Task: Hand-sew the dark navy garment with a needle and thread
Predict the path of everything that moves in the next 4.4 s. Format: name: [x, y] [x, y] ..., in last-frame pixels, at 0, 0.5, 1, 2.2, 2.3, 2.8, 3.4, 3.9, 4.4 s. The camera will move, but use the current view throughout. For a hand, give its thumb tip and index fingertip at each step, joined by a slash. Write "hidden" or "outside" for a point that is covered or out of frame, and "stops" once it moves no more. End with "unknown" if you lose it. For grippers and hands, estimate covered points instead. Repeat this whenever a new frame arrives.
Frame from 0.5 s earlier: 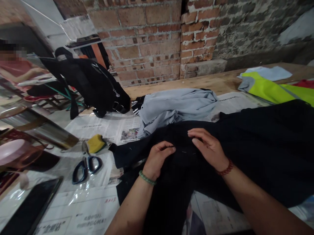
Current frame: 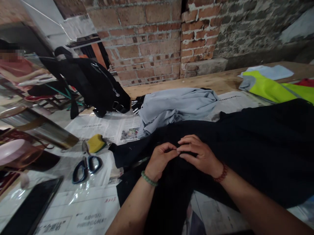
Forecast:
dark navy garment: [227, 145] [226, 145] [226, 145] [226, 149] [225, 149] [226, 150] [233, 150] [229, 169] [233, 179]
sewing needle with thread: [178, 151] [179, 151] [177, 152] [183, 145] [183, 142] [186, 146] [195, 139] [203, 123] [208, 99]
left hand: [180, 152]/[179, 152] [182, 153]/[181, 153] [181, 153]/[181, 154] [182, 152]/[182, 144] [184, 152]/[183, 145] [185, 152]/[184, 152] [184, 158]/[184, 153] [183, 168]/[187, 157] [178, 184]/[184, 167]
right hand: [182, 155]/[178, 151] [183, 152]/[181, 153] [181, 155]/[177, 153] [185, 148]/[184, 149] [185, 146]/[183, 148] [189, 144]/[188, 143] [205, 127]/[203, 128] [214, 104]/[217, 105] [230, 68]/[236, 71]

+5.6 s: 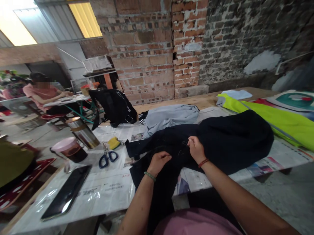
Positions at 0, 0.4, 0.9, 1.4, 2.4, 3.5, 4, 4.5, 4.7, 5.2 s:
dark navy garment: [204, 140] [198, 143] [197, 147] [198, 148] [198, 146] [198, 146] [199, 145] [199, 145] [198, 145] [195, 150]
sewing needle with thread: [187, 142] [199, 135] [231, 144] [245, 142] [172, 158] [173, 154] [173, 151] [173, 148] [172, 148] [174, 133]
left hand: [172, 156]/[171, 158] [170, 155]/[169, 157] [170, 155]/[169, 158] [170, 155]/[169, 158] [168, 155]/[167, 153] [170, 157]/[172, 155] [170, 156]/[172, 155] [170, 155]/[170, 155] [169, 155]/[169, 156] [167, 153]/[167, 155]
right hand: [190, 139]/[188, 139] [205, 133]/[203, 131] [249, 140]/[252, 136] [266, 141]/[269, 137] [175, 163]/[173, 166] [178, 155]/[177, 154] [172, 152]/[173, 154] [174, 145]/[175, 146] [174, 141]/[175, 143] [175, 125]/[174, 125]

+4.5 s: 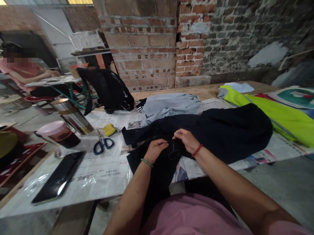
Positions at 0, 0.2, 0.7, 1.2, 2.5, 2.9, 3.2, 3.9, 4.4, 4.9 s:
dark navy garment: [200, 135] [200, 136] [195, 140] [195, 137] [201, 136] [195, 139] [198, 138] [203, 135] [206, 135] [202, 133]
sewing needle with thread: [173, 138] [172, 137] [174, 122] [178, 107] [178, 133] [191, 123] [208, 111] [185, 134] [189, 129] [172, 139]
right hand: [174, 134]/[175, 136] [174, 131]/[175, 132] [175, 114]/[176, 114] [184, 96]/[185, 96] [181, 129]/[179, 129] [199, 113]/[200, 115] [217, 103]/[219, 103] [187, 131]/[185, 130] [193, 126]/[190, 125] [177, 138]/[172, 140]

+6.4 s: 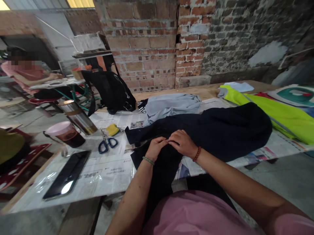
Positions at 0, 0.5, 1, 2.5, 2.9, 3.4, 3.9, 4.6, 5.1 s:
sewing needle with thread: [168, 140] [168, 139] [168, 137] [173, 102] [170, 148] [170, 145] [172, 143] [173, 139] [172, 140]
right hand: [170, 143]/[169, 142] [170, 141]/[169, 142] [170, 138]/[169, 139] [176, 94]/[175, 93] [174, 151]/[172, 153] [172, 148]/[171, 152] [173, 146]/[172, 146] [174, 136]/[173, 137] [172, 137]/[174, 140]

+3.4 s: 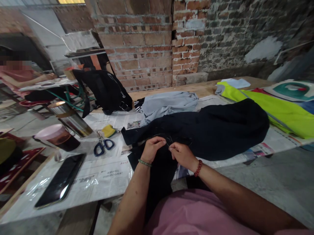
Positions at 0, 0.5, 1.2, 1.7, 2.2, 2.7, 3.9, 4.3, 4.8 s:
sewing needle with thread: [168, 146] [170, 143] [171, 139] [169, 140] [183, 137] [169, 136] [171, 135] [170, 128] [178, 104]
left hand: [166, 142]/[166, 141] [169, 144]/[170, 144] [170, 144]/[171, 143] [170, 145]/[172, 144] [167, 143]/[168, 142] [166, 141]/[168, 140] [168, 143]/[169, 143] [165, 142]/[164, 142] [165, 142]/[163, 142]
right hand: [170, 148]/[169, 152] [171, 146]/[170, 146] [172, 136]/[171, 137] [170, 137]/[172, 139] [186, 139]/[185, 141] [174, 131]/[169, 127] [171, 133]/[173, 134] [174, 120]/[175, 121] [183, 95]/[183, 94]

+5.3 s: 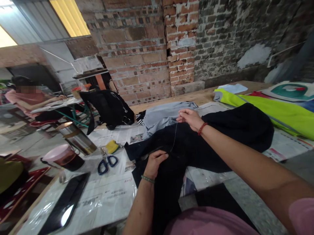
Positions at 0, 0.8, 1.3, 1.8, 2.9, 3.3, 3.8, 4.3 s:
dark navy garment: [197, 144] [200, 139] [201, 138] [201, 138] [202, 142] stops
sewing needle with thread: [177, 121] [169, 152] [169, 152] [169, 153] [165, 154] [165, 154] [165, 153] [168, 147]
right hand: [180, 113]/[179, 112] [175, 149]/[169, 154] [175, 149]/[169, 154] [173, 150]/[169, 155] [167, 157]/[166, 155] [165, 159]/[167, 155] [167, 153]/[167, 154] [169, 143]/[170, 145]

